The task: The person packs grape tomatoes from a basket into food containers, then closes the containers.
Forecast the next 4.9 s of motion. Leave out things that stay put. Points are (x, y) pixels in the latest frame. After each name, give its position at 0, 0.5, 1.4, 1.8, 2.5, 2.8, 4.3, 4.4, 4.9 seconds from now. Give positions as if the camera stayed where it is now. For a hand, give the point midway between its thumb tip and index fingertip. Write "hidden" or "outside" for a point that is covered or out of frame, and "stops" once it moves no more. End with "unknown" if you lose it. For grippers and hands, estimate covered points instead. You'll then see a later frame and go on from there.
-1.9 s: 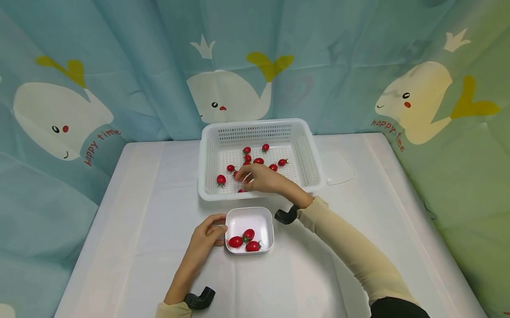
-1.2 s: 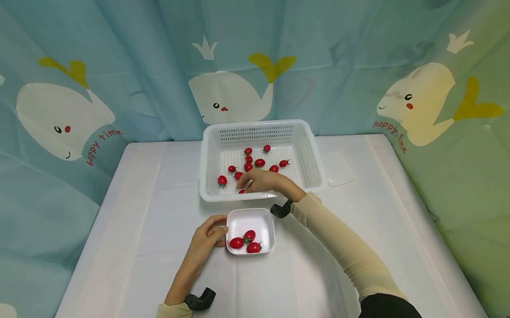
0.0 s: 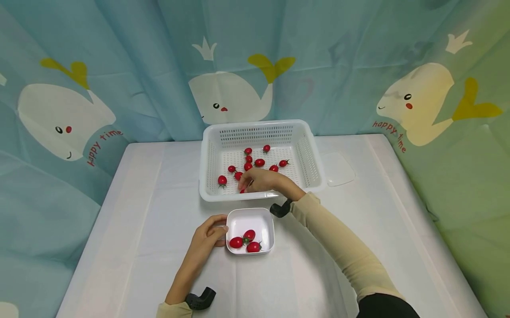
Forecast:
red grape tomato: (243, 191) (243, 187) (240, 176) (242, 183) (244, 209) (242, 219) (237, 234) stops
right hand: (242, 192) (241, 186) (241, 175) (242, 182) (244, 211) (242, 221) (236, 235) stops

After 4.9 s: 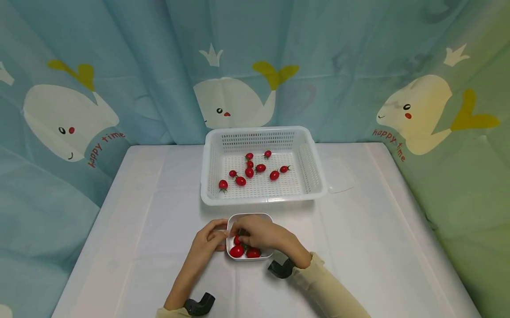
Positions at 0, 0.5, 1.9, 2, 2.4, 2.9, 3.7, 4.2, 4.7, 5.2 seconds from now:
right hand: (235, 240) (235, 235) (258, 180) (262, 176) (272, 170) (274, 173) (275, 182) (274, 186) (274, 185) (273, 180)

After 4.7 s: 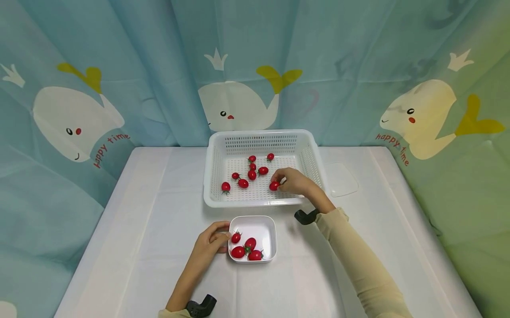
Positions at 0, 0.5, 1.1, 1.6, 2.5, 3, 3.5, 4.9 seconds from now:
red grape tomato: (274, 185) (274, 181) (271, 185) (266, 197) (259, 227) (249, 235) (247, 235) (243, 236)
right hand: (276, 187) (276, 183) (273, 186) (268, 199) (259, 229) (250, 236) stops

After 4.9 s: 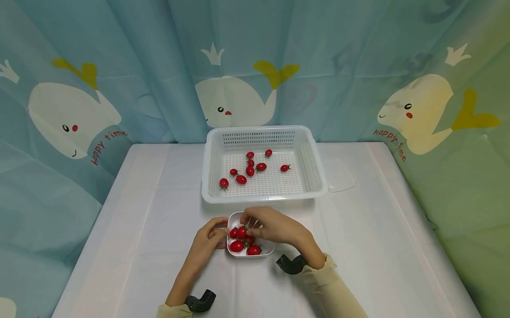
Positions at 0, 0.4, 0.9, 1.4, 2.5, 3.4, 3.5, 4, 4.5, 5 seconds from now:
red grape tomato: (269, 153) (269, 153) (269, 153) (269, 153) (269, 153) (263, 159) (261, 159) (260, 160) (261, 157) (265, 153)
right hand: (244, 231) (245, 223) (245, 203) (251, 171) (265, 148) (268, 158) (266, 158) (260, 161) (261, 157) (263, 154)

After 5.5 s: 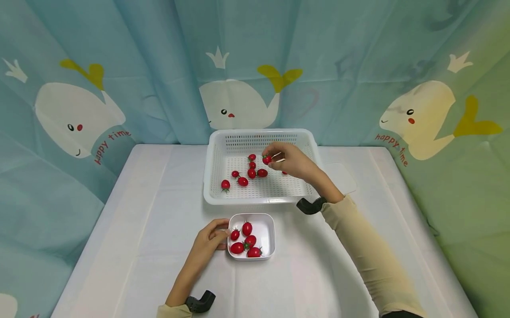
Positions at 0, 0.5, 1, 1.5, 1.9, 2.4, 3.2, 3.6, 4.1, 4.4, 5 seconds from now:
red grape tomato: (267, 160) (270, 173) (265, 192) (262, 211) (258, 223) (249, 230) (246, 235) stops
right hand: (266, 162) (269, 175) (265, 195) (262, 214) (259, 226) (250, 231) (245, 239) (244, 240) (245, 237) (246, 232) (248, 206)

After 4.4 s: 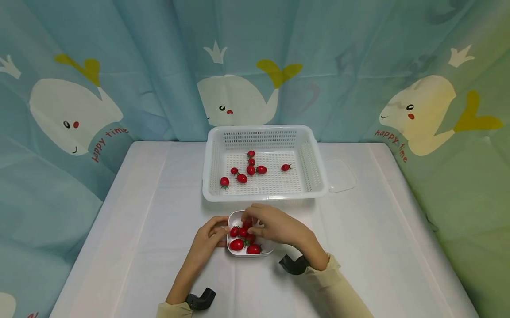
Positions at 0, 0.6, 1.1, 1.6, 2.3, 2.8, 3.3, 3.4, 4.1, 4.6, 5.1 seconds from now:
red grape tomato: (224, 181) (224, 181) (224, 181) (224, 181) (225, 185) (223, 190) (223, 193) (223, 193) (223, 191) (224, 188) (229, 180)
right hand: (246, 229) (247, 204) (238, 182) (229, 180) (225, 186) (224, 190) (224, 194) (224, 195) (223, 193) (225, 189) (230, 182)

